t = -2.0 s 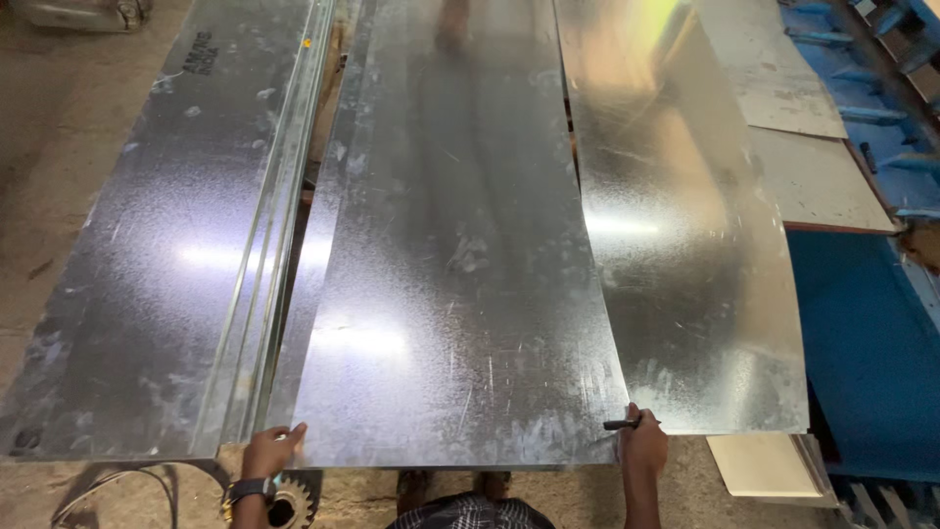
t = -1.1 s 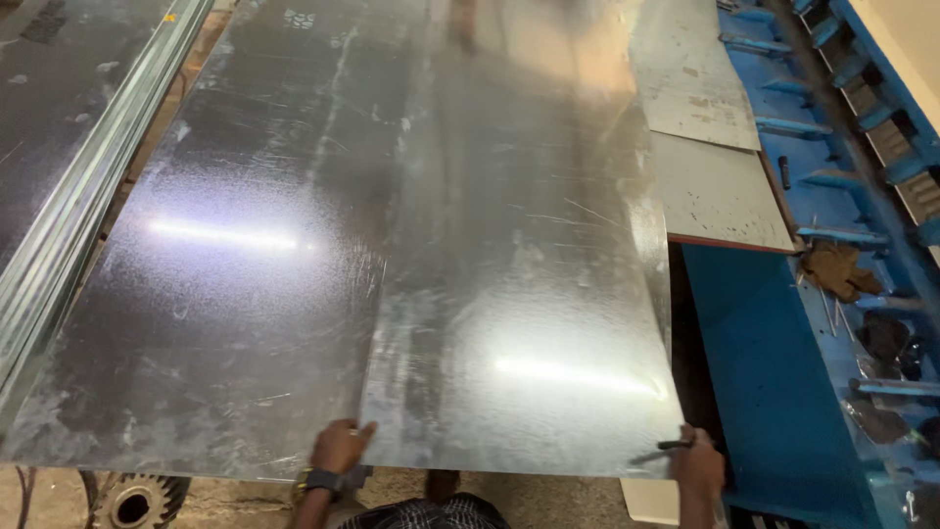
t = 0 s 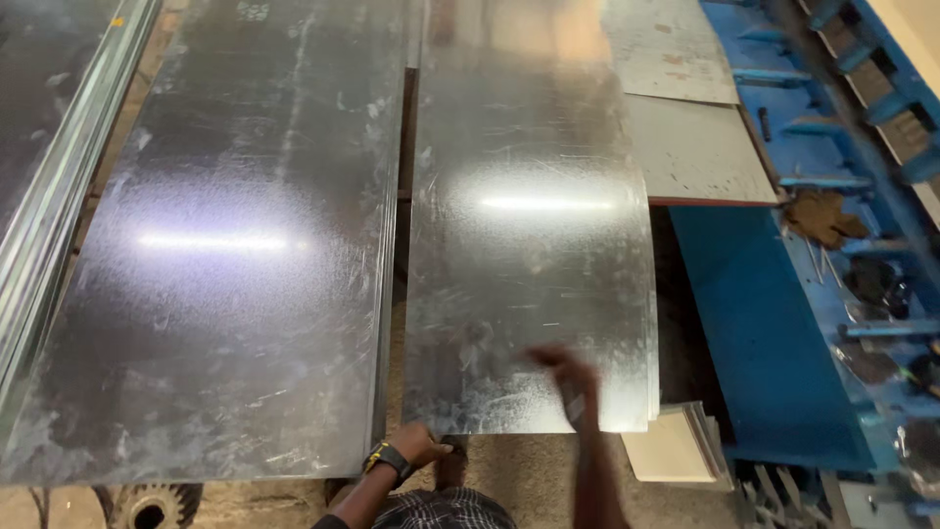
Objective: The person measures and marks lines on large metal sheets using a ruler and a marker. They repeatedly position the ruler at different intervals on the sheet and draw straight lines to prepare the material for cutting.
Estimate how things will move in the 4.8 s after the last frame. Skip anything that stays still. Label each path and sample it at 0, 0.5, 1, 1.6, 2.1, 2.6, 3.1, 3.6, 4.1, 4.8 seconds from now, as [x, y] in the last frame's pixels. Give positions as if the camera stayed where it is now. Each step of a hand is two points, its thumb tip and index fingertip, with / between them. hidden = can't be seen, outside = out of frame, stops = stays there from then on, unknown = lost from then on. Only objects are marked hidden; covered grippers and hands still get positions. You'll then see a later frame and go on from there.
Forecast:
long galvanized metal sheet: [526, 169] [584, 410] stops
long galvanized metal sheet: [272, 198] [272, 198] [272, 198] [272, 198] [272, 198] [379, 329] [359, 310] [365, 296] [356, 292] [370, 300]
black marker pen: hidden hidden outside outside outside outside outside [555, 511] [535, 519] [520, 512]
left hand: [445, 449]/[423, 450] [448, 524]/[439, 512] outside outside outside outside/[180, 528] outside outside outside outside
right hand: [559, 377]/[541, 359] outside outside outside outside [503, 526]/[509, 507] [489, 510]/[494, 513] [548, 496]/[552, 507] [528, 500]/[541, 512] [521, 502]/[527, 494]

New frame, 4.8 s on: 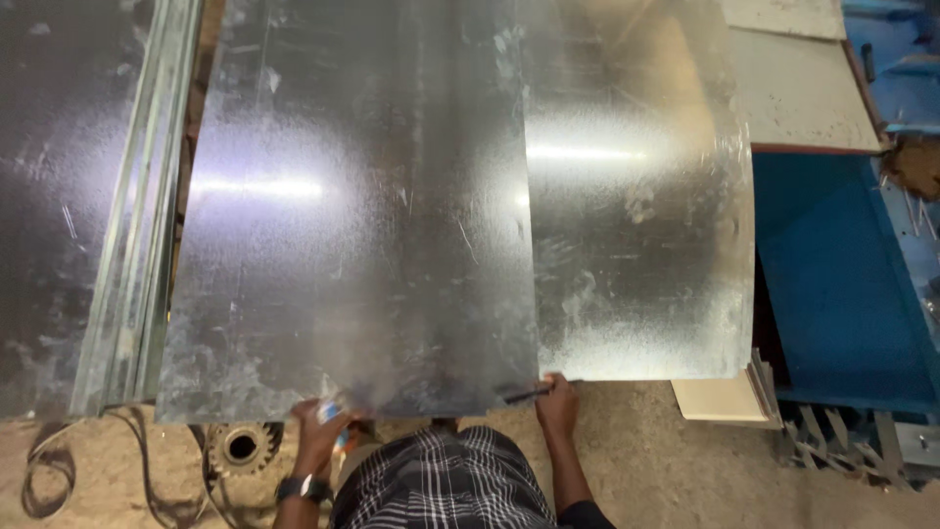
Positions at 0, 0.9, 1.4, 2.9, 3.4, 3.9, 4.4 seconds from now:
long galvanized metal sheet: [394, 169] [405, 296] stops
black marker pen: [535, 391] [575, 383] [593, 374] [527, 390] [528, 392] stops
blue tape measure with orange strap: [331, 414] [321, 358] [323, 365] [292, 371] stops
left hand: [354, 404]/[333, 392] [349, 356]/[343, 352] [350, 367]/[344, 362] [323, 368]/[312, 367] stops
right hand: [535, 382]/[542, 377] [571, 367]/[575, 365] [583, 360]/[586, 356] [487, 370]/[491, 365] [489, 371]/[491, 366] [490, 374]/[490, 367] [495, 377]/[497, 369]

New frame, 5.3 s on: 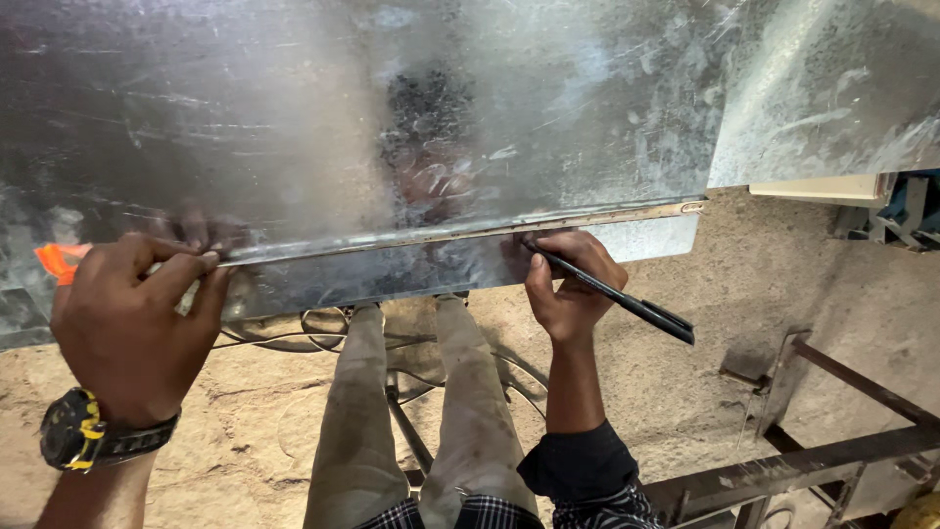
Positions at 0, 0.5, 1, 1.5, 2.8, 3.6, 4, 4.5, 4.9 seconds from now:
black marker pen: [611, 292] [663, 297] [737, 275] [719, 266] [438, 313] [460, 306] stops
blue tape measure with orange strap: [162, 279] [156, 272] [159, 279] [103, 291] [133, 262] stops
left hand: [222, 266]/[199, 275] [230, 261]/[201, 262] [224, 268]/[198, 265] [166, 275]/[148, 272] [201, 263]/[180, 259] stops
right hand: [539, 253]/[543, 241] [590, 259]/[597, 248] [754, 224]/[764, 217] [720, 206]/[731, 212] [371, 268]/[374, 258] [389, 261]/[389, 250] stops

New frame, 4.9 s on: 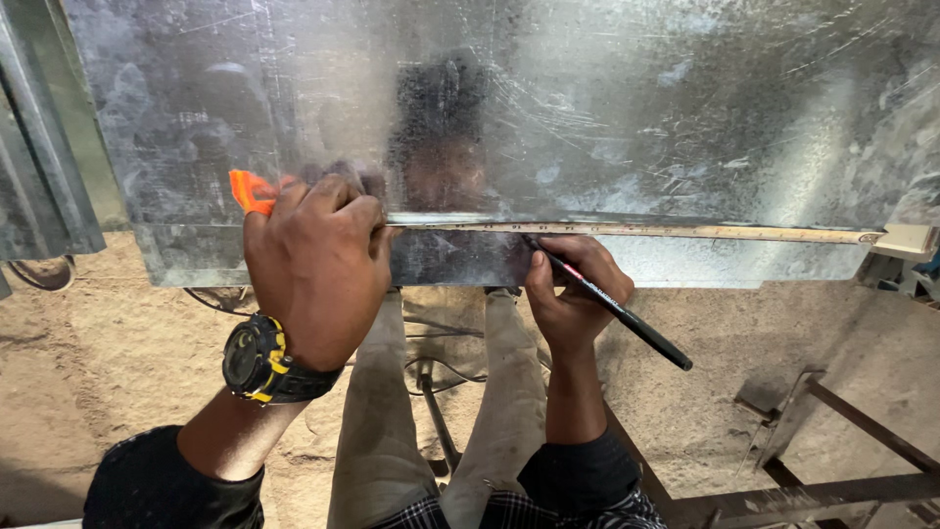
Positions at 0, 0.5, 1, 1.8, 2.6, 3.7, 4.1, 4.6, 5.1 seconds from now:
black marker pen: [608, 303] [612, 304] [612, 305] [614, 306] [615, 307] [615, 306] [619, 307] [596, 337] [678, 334]
blue tape measure with orange strap: [332, 220] [333, 221] [333, 219] [333, 220] [334, 221] [334, 220] [335, 221] [324, 221] [299, 272]
left hand: [387, 228]/[371, 227] [389, 228]/[371, 226] [388, 228]/[372, 226] [387, 228]/[371, 227] [386, 225]/[373, 226] [390, 227]/[373, 225] [388, 228]/[373, 223] [383, 233]/[364, 228] [355, 277]/[333, 264]
right hand: [543, 248]/[546, 239] [544, 250]/[549, 241] [546, 249]/[549, 242] [548, 253]/[551, 243] [551, 251]/[554, 243] [550, 253]/[553, 245] [552, 256]/[553, 248] [615, 273]/[627, 244] [735, 303]/[728, 298]

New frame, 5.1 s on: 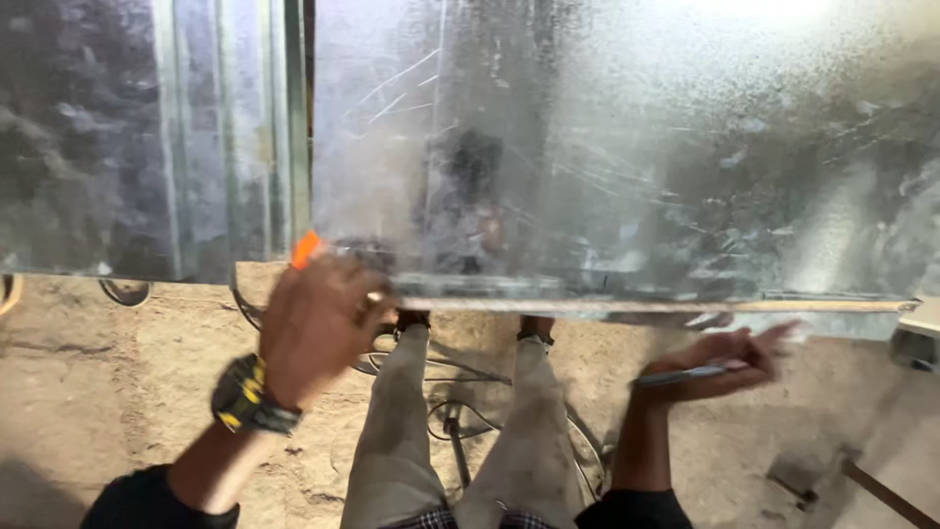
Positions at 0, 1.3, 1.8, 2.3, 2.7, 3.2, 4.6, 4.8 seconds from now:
long galvanized metal sheet: [668, 147] [668, 147] [668, 147] [668, 147] [668, 147] [668, 147] outside outside
black marker pen: [690, 373] [592, 371] [621, 356] [645, 346] [644, 339] [517, 425] [806, 356] [862, 349]
blue tape measure with orange strap: [350, 294] [564, 324] [593, 313] [616, 303] [621, 297] [486, 371] hidden hidden
left hand: [398, 301]/[379, 289] [461, 281]/[481, 310] [455, 275]/[468, 305] [455, 274]/[468, 306] [461, 268]/[472, 300] [448, 334]/[484, 332] [303, 248]/[292, 256] [374, 246]/[358, 258]
right hand: [744, 346]/[738, 341] [550, 332]/[567, 317] [589, 323]/[607, 311] [612, 318]/[624, 299] [617, 310]/[627, 290] [501, 393]/[504, 359] [810, 325]/[793, 338] [849, 329]/[837, 336]

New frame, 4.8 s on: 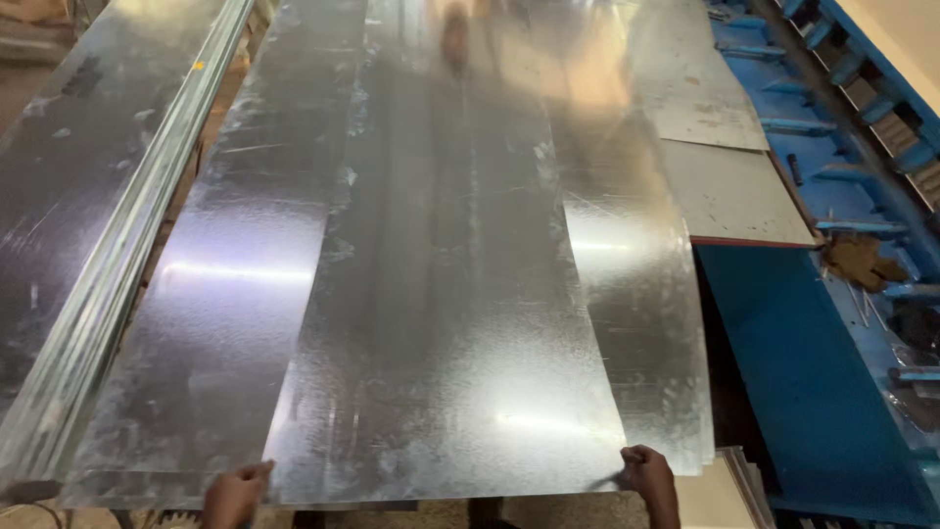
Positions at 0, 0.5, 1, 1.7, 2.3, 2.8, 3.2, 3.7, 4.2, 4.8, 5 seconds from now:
long galvanized metal sheet: [448, 242] [544, 231] [547, 234] [529, 247] [515, 240] [549, 286] stops
long galvanized metal sheet: [235, 242] [235, 242] [235, 242] [235, 242] [235, 242] [235, 242] [348, 333] [353, 313] [362, 295] [359, 324] [351, 329]
black marker pen: [633, 457] [736, 408] [745, 424] [730, 424] [616, 416] [472, 465] [480, 445] [476, 443] [475, 431] [494, 431] [508, 436]
blue tape measure with orange strap: hidden hidden hidden hidden outside [347, 523] [285, 499] [289, 493] [258, 505] [230, 486] [288, 489]
left hand: [275, 457]/[263, 474] [441, 434]/[432, 449] [454, 448]/[445, 456] [442, 456]/[433, 464] [448, 506]/[443, 493] [346, 492]/[341, 486] [313, 480]/[285, 487] [303, 485]/[288, 493] [269, 463]/[250, 483] [242, 452]/[215, 468] [301, 469]/[272, 484]
right hand: [618, 444]/[618, 453] [723, 402]/[732, 406] [745, 413]/[749, 419] [721, 418]/[728, 421] [624, 395]/[620, 391] [461, 441]/[457, 435] [487, 448]/[488, 432] [468, 446]/[481, 437] [472, 424]/[485, 424] [491, 435]/[498, 432] [499, 434]/[502, 436]

